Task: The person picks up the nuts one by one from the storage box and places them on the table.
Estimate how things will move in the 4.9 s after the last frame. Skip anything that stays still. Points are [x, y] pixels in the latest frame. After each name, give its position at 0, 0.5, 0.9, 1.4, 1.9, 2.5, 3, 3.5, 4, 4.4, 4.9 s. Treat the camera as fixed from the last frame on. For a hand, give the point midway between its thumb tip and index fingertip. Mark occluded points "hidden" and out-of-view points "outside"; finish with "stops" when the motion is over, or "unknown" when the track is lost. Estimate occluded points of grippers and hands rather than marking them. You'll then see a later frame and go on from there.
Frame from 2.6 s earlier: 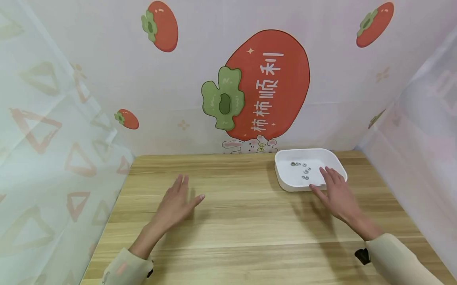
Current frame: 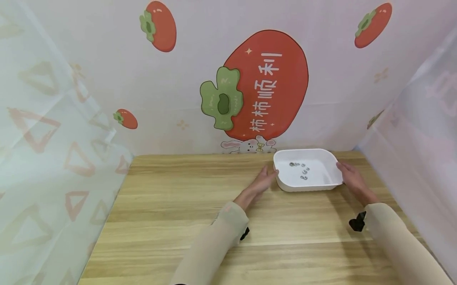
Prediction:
white plastic storage box: [308, 169] [307, 169] [307, 169] [306, 169] [299, 170] [281, 172] [267, 176] [254, 187] [244, 197] [240, 205] [239, 206]
left hand: [268, 167] [277, 167] [277, 169] unknown

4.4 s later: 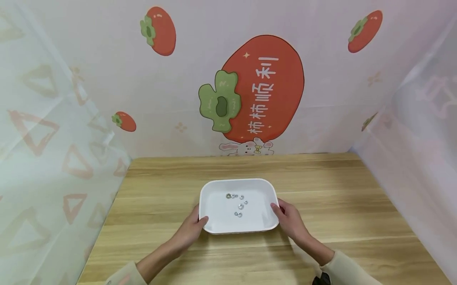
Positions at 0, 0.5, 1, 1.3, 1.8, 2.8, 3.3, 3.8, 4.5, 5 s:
left hand: [202, 209] [200, 211] [201, 213] [200, 213] [200, 211] [205, 199] [218, 202] [226, 209] [227, 217] [229, 217]
right hand: [268, 203] [266, 204] [266, 206] [265, 206] [267, 201] [259, 207] stops

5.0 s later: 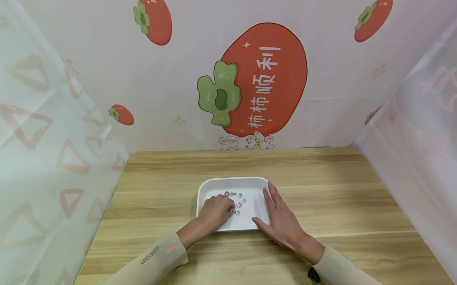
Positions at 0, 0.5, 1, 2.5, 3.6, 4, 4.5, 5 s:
small silver nut: [234, 211] [233, 211] [234, 211] [230, 201] [203, 188] [188, 186] [170, 184] [153, 181]
left hand: [228, 212] [230, 214] [230, 214] [226, 204] [199, 191] [184, 189] [165, 186] [148, 183]

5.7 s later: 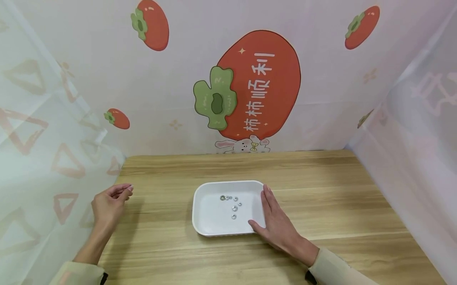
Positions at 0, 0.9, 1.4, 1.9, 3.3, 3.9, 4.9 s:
small silver nut: [132, 187] [129, 192] [130, 196] [130, 200] hidden [128, 199] [128, 199]
left hand: [127, 188] [123, 193] [124, 197] [124, 201] [135, 190] [178, 186] [220, 205]

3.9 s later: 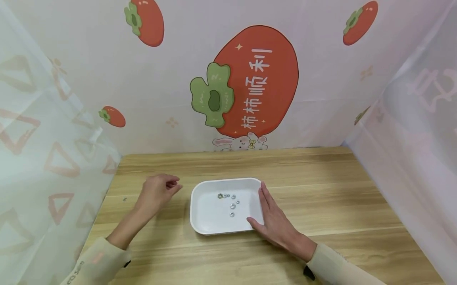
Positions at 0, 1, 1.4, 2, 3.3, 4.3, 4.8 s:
silver nut: [232, 215] [232, 215] [232, 215] [232, 215] [232, 214] [233, 210] [229, 205]
left hand: [175, 184] [218, 203] [224, 209] [227, 215] [229, 216] [228, 213] [225, 208]

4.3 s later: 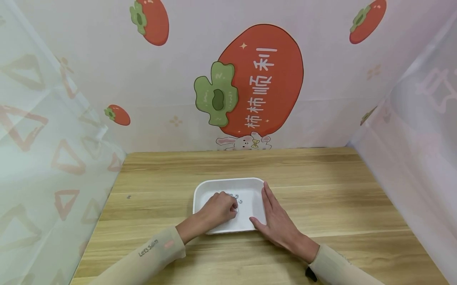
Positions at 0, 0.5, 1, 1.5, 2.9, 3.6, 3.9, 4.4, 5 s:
silver nut: [236, 210] [232, 205] [227, 198] [218, 195] [178, 190] [149, 192] [141, 191] [131, 189] [132, 194]
left hand: [231, 212] [228, 207] [222, 201] [214, 198] [173, 192] [144, 194] [135, 194] [127, 191] [127, 195]

